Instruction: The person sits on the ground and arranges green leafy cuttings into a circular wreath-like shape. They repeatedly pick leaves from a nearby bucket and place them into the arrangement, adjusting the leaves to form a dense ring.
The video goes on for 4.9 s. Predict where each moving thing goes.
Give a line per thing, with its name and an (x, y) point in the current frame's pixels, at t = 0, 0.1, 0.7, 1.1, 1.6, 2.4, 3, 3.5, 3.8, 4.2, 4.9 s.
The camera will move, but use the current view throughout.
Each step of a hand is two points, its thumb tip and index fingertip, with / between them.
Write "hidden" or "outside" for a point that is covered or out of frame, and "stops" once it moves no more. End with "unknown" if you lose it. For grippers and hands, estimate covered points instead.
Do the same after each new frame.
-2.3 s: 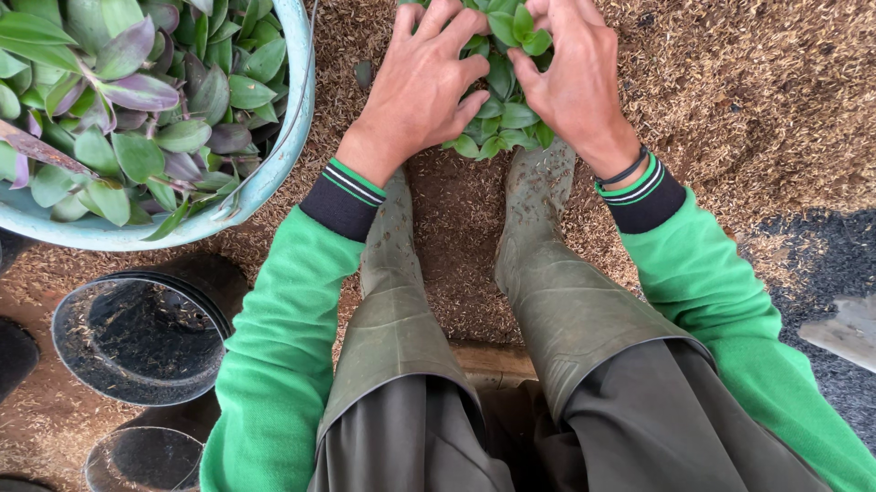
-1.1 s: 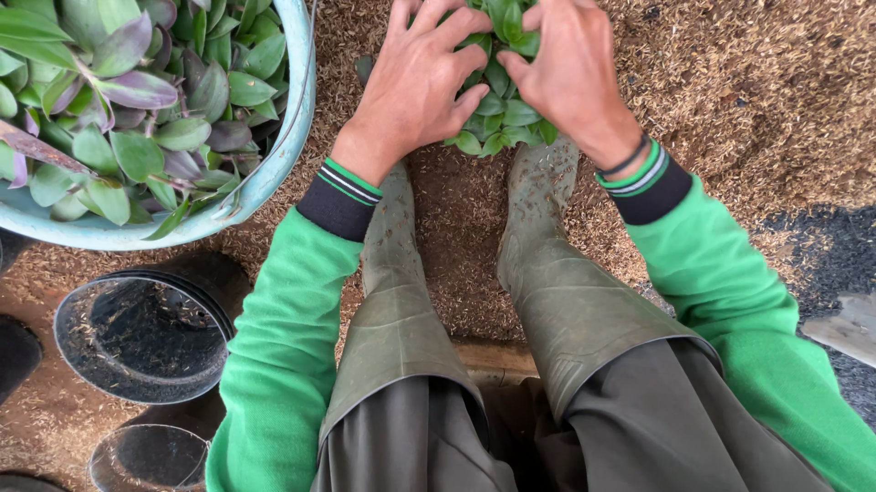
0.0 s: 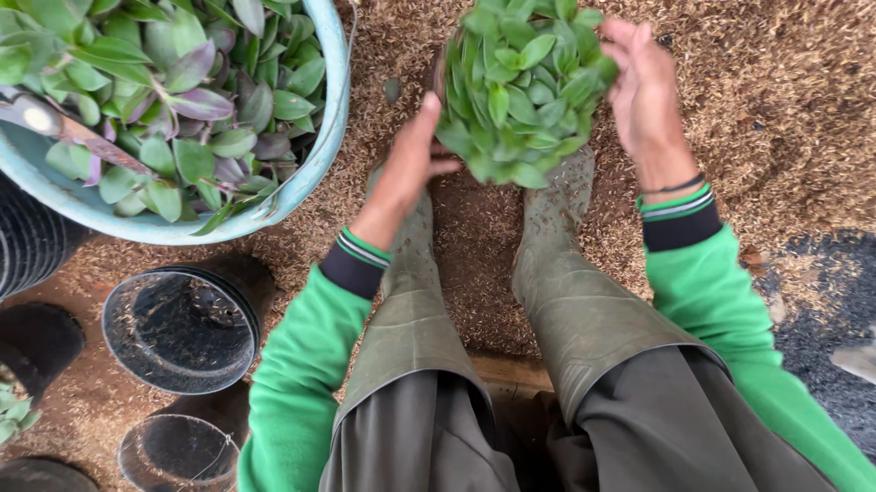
dark green leafy cutting: hidden hidden hidden (198, 68) (598, 147) (604, 164) (603, 63) (556, 84) (558, 86) (550, 85) (537, 85)
left hand: (428, 101)/(452, 107) (445, 138)/(450, 132) (103, 120)/(126, 81) (224, 111)/(219, 106) (536, 164)/(564, 174) (560, 177)/(567, 190) (532, 105)/(540, 80) (502, 124)/(527, 93) (499, 129)/(527, 98) (497, 126)/(525, 97) (491, 116)/(513, 91)
right hand: (647, 27)/(606, 19) (664, 5)/outside (655, 48)/(639, 35) (638, 75)/(620, 64) (586, 135)/(572, 123) (569, 178)/(576, 161) (584, 74)/(610, 45) (559, 97)/(574, 61) (559, 100)/(579, 59) (563, 90)/(571, 66) (554, 94)/(548, 72)

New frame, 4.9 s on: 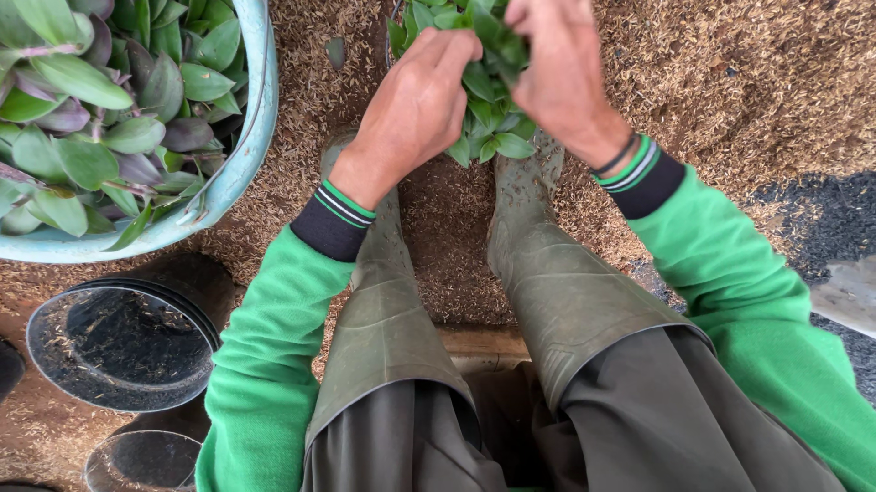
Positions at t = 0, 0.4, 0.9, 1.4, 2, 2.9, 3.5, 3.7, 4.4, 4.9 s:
long-leaved green cutting with pink stem: (59, 51) (59, 51) (59, 51) (59, 51) (59, 51) (59, 51) (460, 86) (525, 115) (588, 58) (541, 46)
left hand: (450, 86)/(471, 54) (451, 85)/(468, 54) (459, 94)/(470, 85) (461, 105)/(475, 93) (362, 76)/(349, 35) outside (407, 122)/(401, 117) (489, 151)/(488, 147) (491, 90)/(493, 77) (484, 113)/(483, 100)
right hand: (521, 54)/(511, 27) (506, 82)/(519, 14) (512, 35)/(523, 12) (525, 30)/(541, 14) (602, 68)/(598, 37) (609, 25)/(597, 6) (470, 197)/(479, 104) (494, 157)/(511, 122) (564, 67)/(592, 49) (530, 67)/(536, 21)

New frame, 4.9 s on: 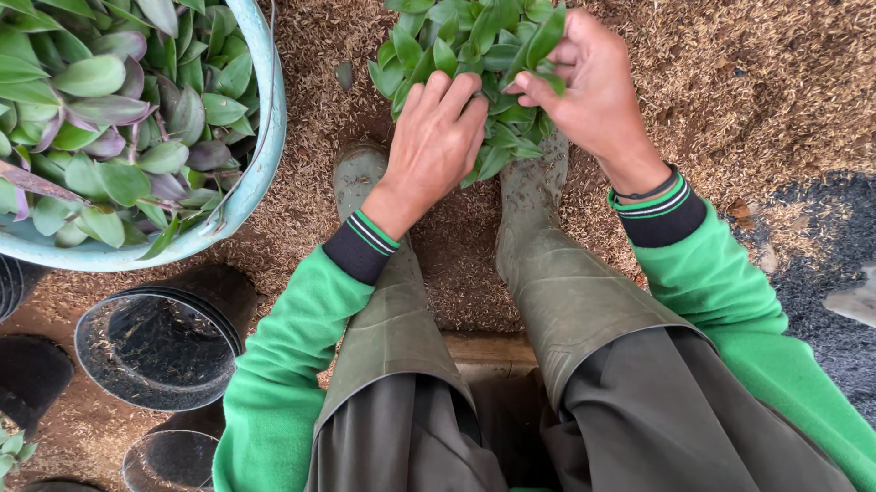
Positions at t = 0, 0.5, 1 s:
long-leaved green cutting with pink stem: (539, 55) (516, 57) (498, 61)
right hand: (524, 75)/(527, 32) (511, 62)/(520, 35) (522, 79)/(508, 26)

